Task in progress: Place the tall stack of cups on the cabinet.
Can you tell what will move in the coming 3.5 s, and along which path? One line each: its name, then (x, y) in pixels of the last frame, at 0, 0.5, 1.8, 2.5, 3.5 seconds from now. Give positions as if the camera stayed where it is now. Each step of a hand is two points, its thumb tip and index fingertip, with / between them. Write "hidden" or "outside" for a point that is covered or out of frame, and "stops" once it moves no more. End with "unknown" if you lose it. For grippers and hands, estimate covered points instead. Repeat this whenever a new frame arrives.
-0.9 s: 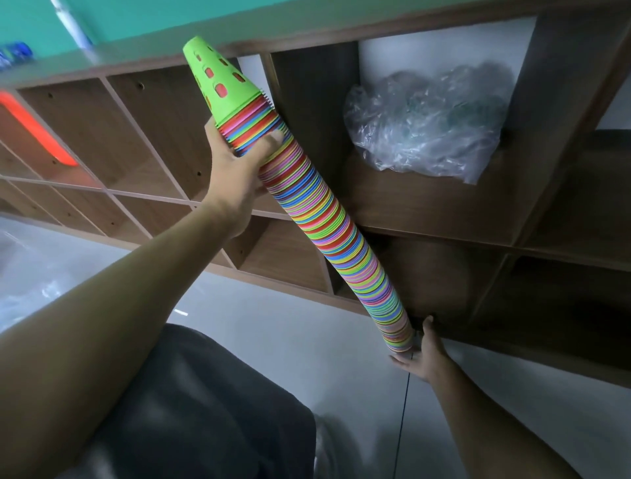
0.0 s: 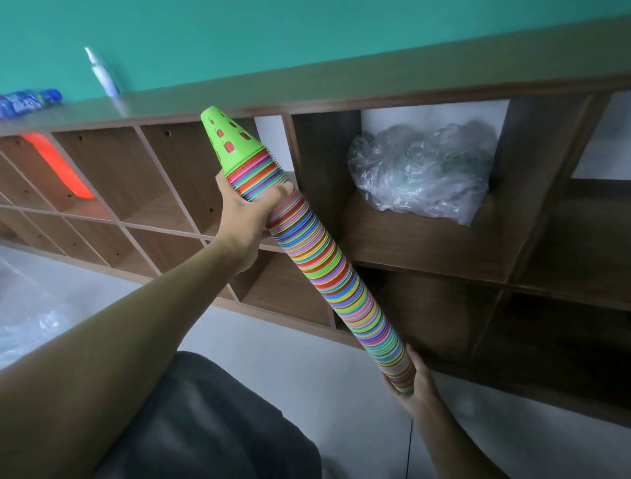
tall stack of colorful cups: (317, 257) (358, 243) outside outside outside
left hand: (290, 187)/(252, 170) (309, 149)/(259, 131) outside outside/(345, 24) outside/(352, 37)
right hand: (403, 347)/(399, 354) (503, 360)/(492, 363) unknown

